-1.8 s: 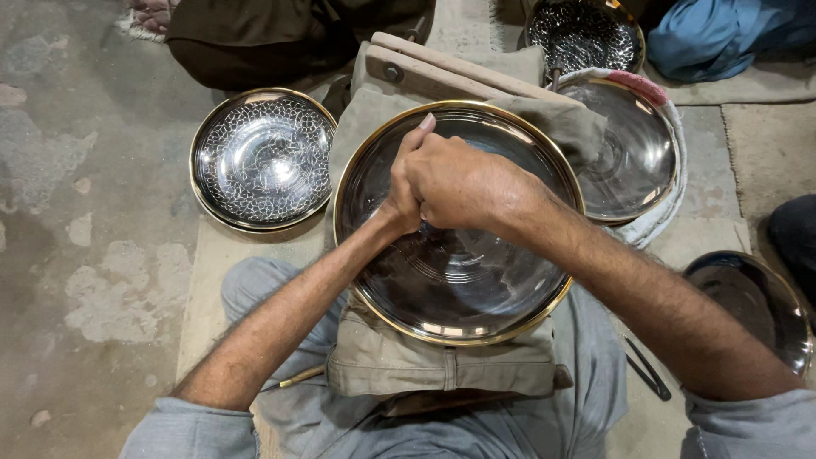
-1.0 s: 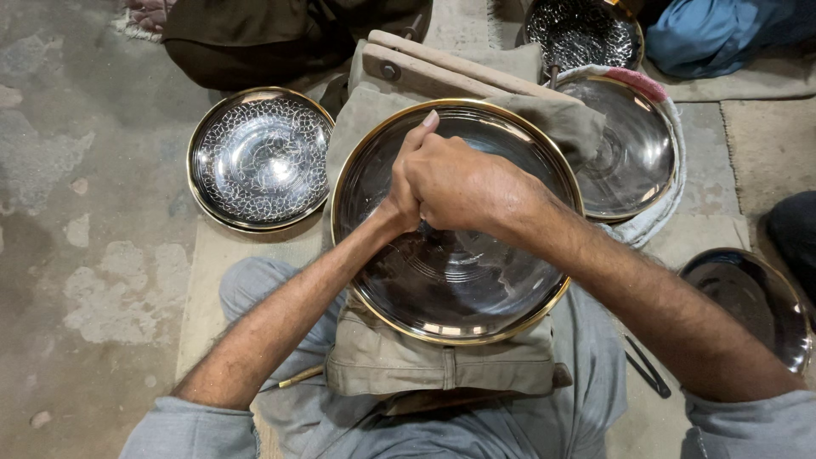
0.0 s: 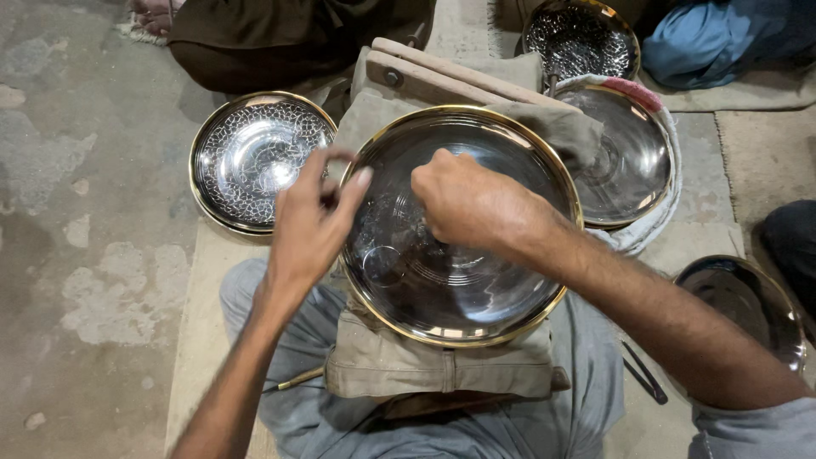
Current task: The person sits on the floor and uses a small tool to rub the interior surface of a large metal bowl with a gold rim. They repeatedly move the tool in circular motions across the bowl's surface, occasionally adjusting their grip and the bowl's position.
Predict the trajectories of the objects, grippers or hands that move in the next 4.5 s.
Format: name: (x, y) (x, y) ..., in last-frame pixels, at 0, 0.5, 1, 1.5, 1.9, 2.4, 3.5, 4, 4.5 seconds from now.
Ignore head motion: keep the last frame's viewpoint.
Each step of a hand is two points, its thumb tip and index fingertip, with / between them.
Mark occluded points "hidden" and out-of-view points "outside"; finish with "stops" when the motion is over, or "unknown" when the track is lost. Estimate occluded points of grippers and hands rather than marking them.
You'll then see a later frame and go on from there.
left hand: (363, 176)/(352, 160) (352, 236)/(335, 195) (353, 254)/(337, 225) (357, 234)/(334, 210) (359, 171)/(349, 146) (353, 212)/(341, 190) (357, 251)/(336, 214) (358, 168)/(349, 150) (362, 169)/(354, 152)
right hand: (436, 208)/(443, 203) (444, 223)/(449, 225) (448, 227)/(454, 232) (455, 231)/(458, 234) (458, 235)/(460, 241) (464, 235)/(462, 247) (453, 241)/(462, 242) (462, 241)/(467, 251) (468, 244)/(471, 252)

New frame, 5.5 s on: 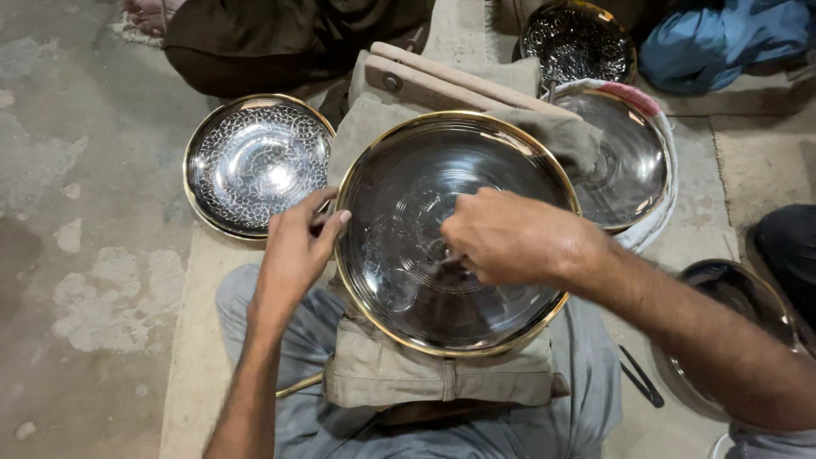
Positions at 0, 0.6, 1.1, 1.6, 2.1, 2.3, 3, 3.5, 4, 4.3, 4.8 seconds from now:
small metal scribing tool: (453, 256) (604, 233) (609, 294) (614, 360) (619, 432) stops
black two-legged metal divider: (641, 379) (641, 379) (641, 379) (640, 377) (703, 364) (725, 335) (513, 317) (512, 305) (512, 307) (507, 321) (493, 326)
left hand: (347, 211)/(338, 187) (296, 308)/(293, 284) (294, 244)/(311, 230) (343, 238)/(337, 229) (366, 279)/(358, 267) (354, 272)/(345, 258) (482, 297)/(484, 276) (478, 291)/(485, 272) (480, 296)/(482, 276) (476, 299)/(479, 278) (461, 300)/(467, 280)
right hand: (478, 253)/(478, 255) (661, 232)/(634, 228) (589, 400)/(604, 372) (621, 373)/(638, 351) (701, 338)/(704, 323) (706, 321)/(699, 295) (510, 284)/(482, 266) (503, 285)/(483, 265) (505, 284)/(486, 270) (509, 296)/(481, 285) (512, 319)/(498, 305)

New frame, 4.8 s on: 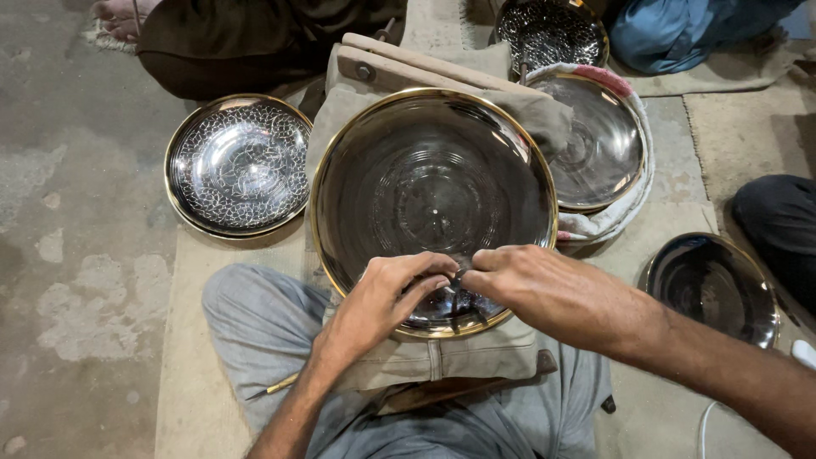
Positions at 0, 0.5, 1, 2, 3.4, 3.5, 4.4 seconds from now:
black two-legged metal divider: (456, 282) (456, 284) (449, 290) (445, 286) hidden hidden (427, 301)
left hand: (446, 285)/(451, 265) (453, 295)/(458, 271) (440, 296)/(461, 275) (436, 290)/(437, 268) (423, 305)/(430, 294) (417, 308)/(428, 297) (432, 286)/(434, 278)
right hand: (497, 299)/(483, 287) (487, 307)/(472, 291) (481, 284)/(452, 266) (459, 296)/(457, 281) (442, 305)/(428, 289) (445, 308)/(429, 288) (438, 306)/(426, 281)

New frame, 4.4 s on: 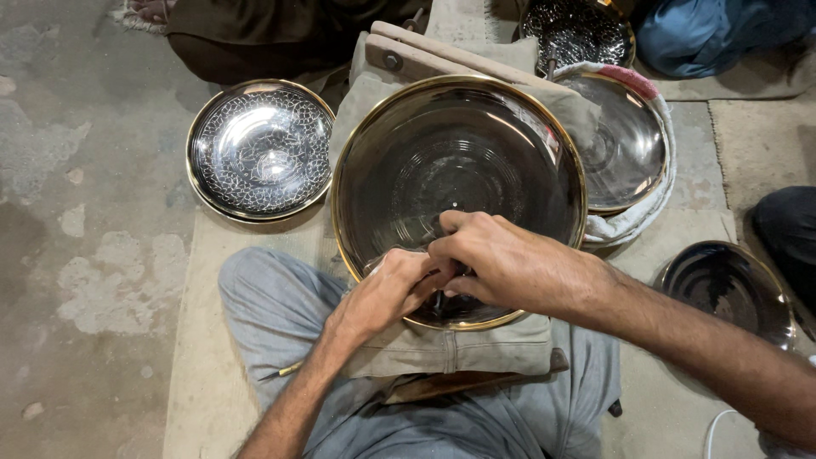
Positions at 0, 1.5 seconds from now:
right hand: (452, 299)/(440, 273) (461, 305)/(454, 295)

